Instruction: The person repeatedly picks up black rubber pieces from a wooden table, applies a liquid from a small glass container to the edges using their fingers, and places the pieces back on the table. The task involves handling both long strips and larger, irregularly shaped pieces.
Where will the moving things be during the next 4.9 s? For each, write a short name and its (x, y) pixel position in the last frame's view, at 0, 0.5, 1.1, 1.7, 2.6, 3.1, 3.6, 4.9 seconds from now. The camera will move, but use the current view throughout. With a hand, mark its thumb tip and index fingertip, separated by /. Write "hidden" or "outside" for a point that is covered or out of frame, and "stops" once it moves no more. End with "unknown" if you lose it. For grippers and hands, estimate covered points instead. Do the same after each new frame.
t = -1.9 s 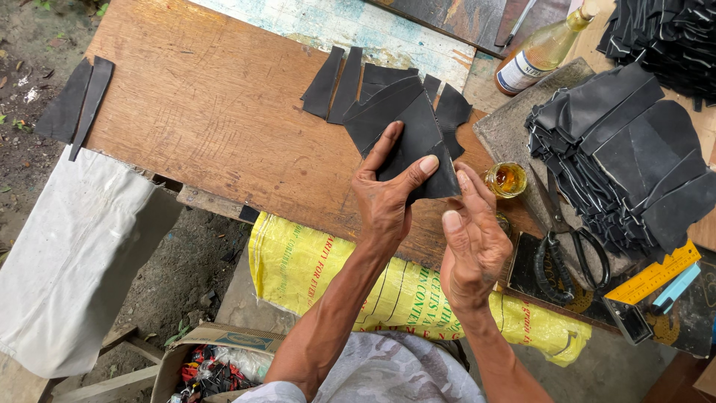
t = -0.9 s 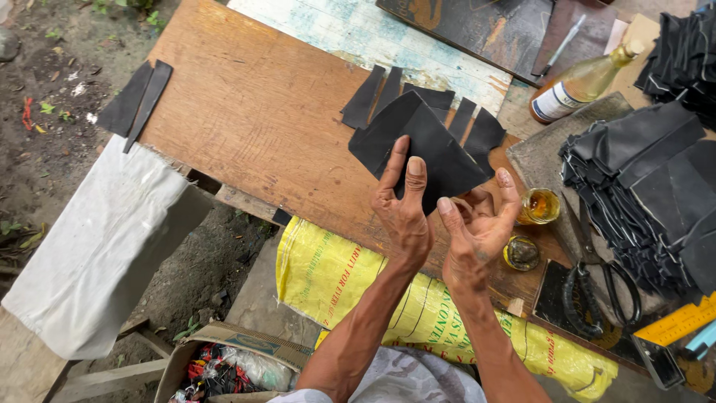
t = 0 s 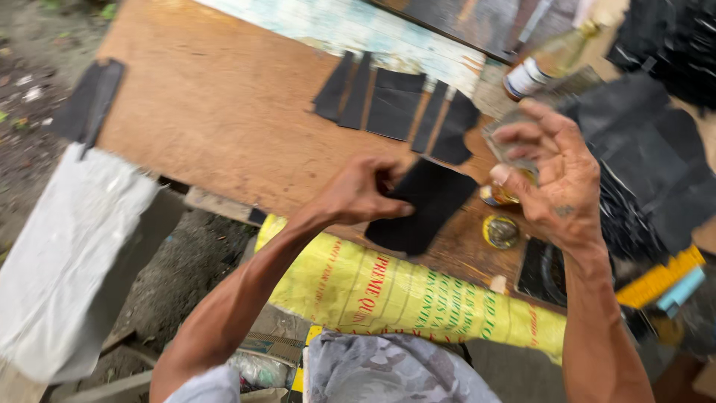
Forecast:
large squarish black rubber piece: (422, 206) (435, 218) (434, 217) (439, 211) (437, 191) (432, 171) (449, 198) (438, 193)
left hand: (410, 211)/(394, 191) (415, 227)/(411, 200) (417, 230)/(411, 196) (422, 223)/(423, 179) (418, 203)/(412, 155) (408, 190)/(395, 152) (421, 210)/(415, 165) (397, 193)/(381, 158)
right hand: (499, 180)/(525, 122) (544, 204)/(515, 193) (513, 200)/(515, 187) (497, 195)/(492, 158) (500, 229)/(478, 186) (470, 243)/(475, 203) (524, 229)/(499, 168) (459, 220)/(502, 171)

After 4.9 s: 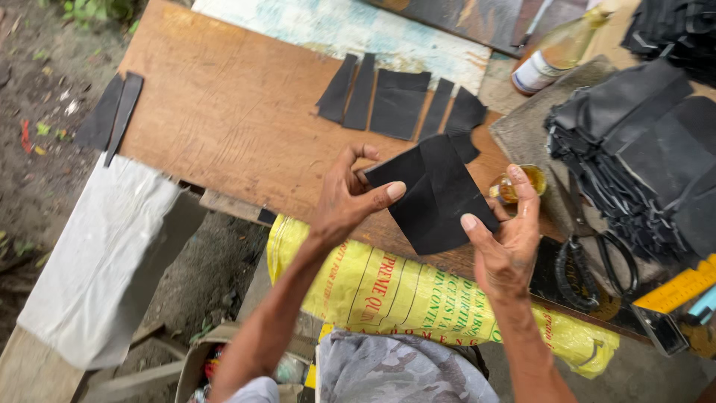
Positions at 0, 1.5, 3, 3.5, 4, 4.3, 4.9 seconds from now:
large squarish black rubber piece: (432, 194) (160, 159) (189, 141) stops
narrow tapered black rubber strip: (713, 177) (713, 177) (713, 177) (713, 177) outside (561, 168) (472, 201)
left hand: (401, 193)/(386, 158) (159, 181)/(156, 189) (522, 159)/(530, 136) outside outside (616, 165)/(627, 140) (493, 216)/(496, 176)
right hand: (466, 220)/(512, 168) (390, 241)/(403, 194) outside outside outside (715, 246)/outside (590, 215)/(566, 197)

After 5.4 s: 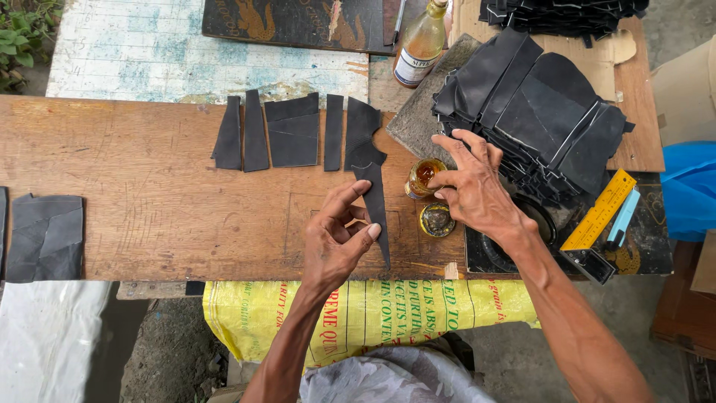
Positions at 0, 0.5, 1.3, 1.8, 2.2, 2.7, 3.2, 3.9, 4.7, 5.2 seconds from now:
narrow tapered black rubber strip: (374, 198) (395, 205) (401, 204) (392, 188) (378, 171) (370, 169) (372, 172) (406, 201) (368, 175) (374, 234)
left hand: (379, 228)/(368, 184) (396, 232)/(385, 182) (400, 243)/(393, 184) (393, 224)/(379, 169) (391, 217)/(366, 156) (384, 207)/(355, 155) (377, 211)/(359, 156) (401, 249)/(396, 177) (357, 180)/(339, 161) (362, 248)/(364, 230)
right hand: (442, 197)/(432, 189) (432, 189)/(437, 169) (423, 214)/(416, 168) (420, 244)/(404, 197) (395, 245)/(399, 203) (395, 229)/(399, 218) (404, 241)/(397, 211) (406, 211)/(416, 161) (412, 220)/(419, 209) (434, 201)/(439, 183)

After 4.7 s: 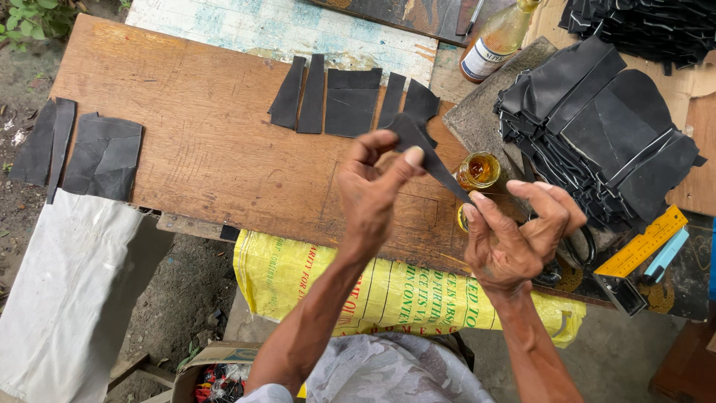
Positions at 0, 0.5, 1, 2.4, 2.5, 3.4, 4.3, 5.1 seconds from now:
narrow tapered black rubber strip: (425, 153) (415, 215) (406, 208) (444, 227) (443, 227) (445, 220) (445, 193) (433, 175)
left hand: (415, 155)/(398, 133) (401, 227)/(407, 209) (401, 213)/(406, 186) (440, 236)/(454, 182) (440, 238)/(454, 183) (441, 227)/(454, 170) (445, 217)/(445, 141) (437, 196)/(428, 124)
right hand: (464, 208)/(473, 198) (490, 193)/(500, 175) (506, 205)/(475, 180) (469, 192)/(480, 160) (471, 192)/(478, 160) (467, 214)/(466, 187) (462, 219)/(472, 166) (450, 232)/(448, 192)

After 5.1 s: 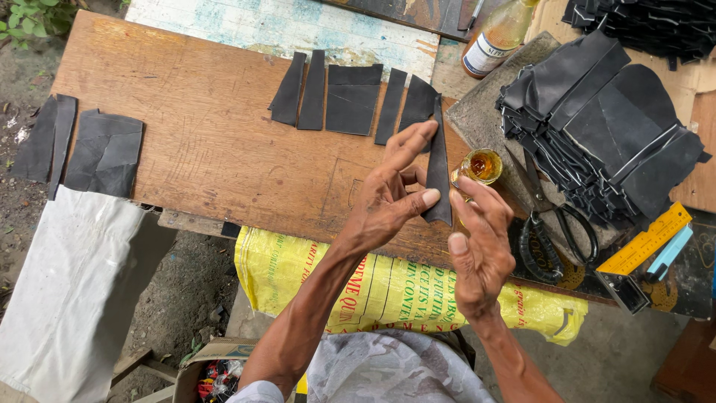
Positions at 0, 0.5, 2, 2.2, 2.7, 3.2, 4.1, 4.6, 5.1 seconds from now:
narrow tapered black rubber strip: (437, 177) (432, 165) (434, 198) (413, 231) (162, 157) (148, 157) (142, 152) hidden hidden
left hand: (442, 198)/(432, 126) (434, 186)/(423, 118) (410, 164)/(398, 131) (355, 218)/(356, 188) (133, 194)/(119, 210) (111, 202)/(96, 217) (54, 158)/(73, 169) (134, 157)/(125, 171) (184, 131)/(174, 129)
right hand: (455, 234)/(453, 193) (446, 234)/(451, 205) (449, 229)/(491, 179) (424, 243)/(457, 194) (263, 194)/(243, 134) (177, 189)/(92, 146) (173, 191)/(95, 140) (453, 202)/(490, 138) outside

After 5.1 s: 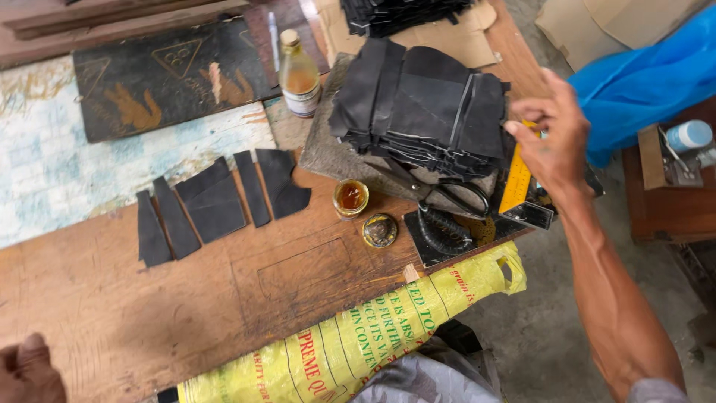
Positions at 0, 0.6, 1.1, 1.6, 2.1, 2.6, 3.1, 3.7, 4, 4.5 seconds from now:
wedge-shaped black rubber piece: (483, 115) (492, 120) (380, 178) (322, 231) (324, 240) (350, 233) (354, 233) (337, 219) (333, 218) (312, 205)
left hand: (31, 335)/(19, 339) (381, 210)/(382, 209) (357, 210)/(320, 195) (310, 247)/(290, 223) (312, 260)/(293, 225) (332, 282)/(305, 218) (331, 287)/(304, 218) (318, 273)/(284, 208) (318, 268)/(279, 205) (308, 262)/(255, 200)
right hand: (510, 127)/(544, 72) (502, 107)/(540, 35) (408, 217)/(432, 164) (380, 201)/(355, 201) (369, 209)/(351, 203) (337, 219)/(334, 192) (330, 230)/(315, 201) (331, 261)/(314, 232) (337, 265)/(315, 240) (331, 280)/(314, 243)

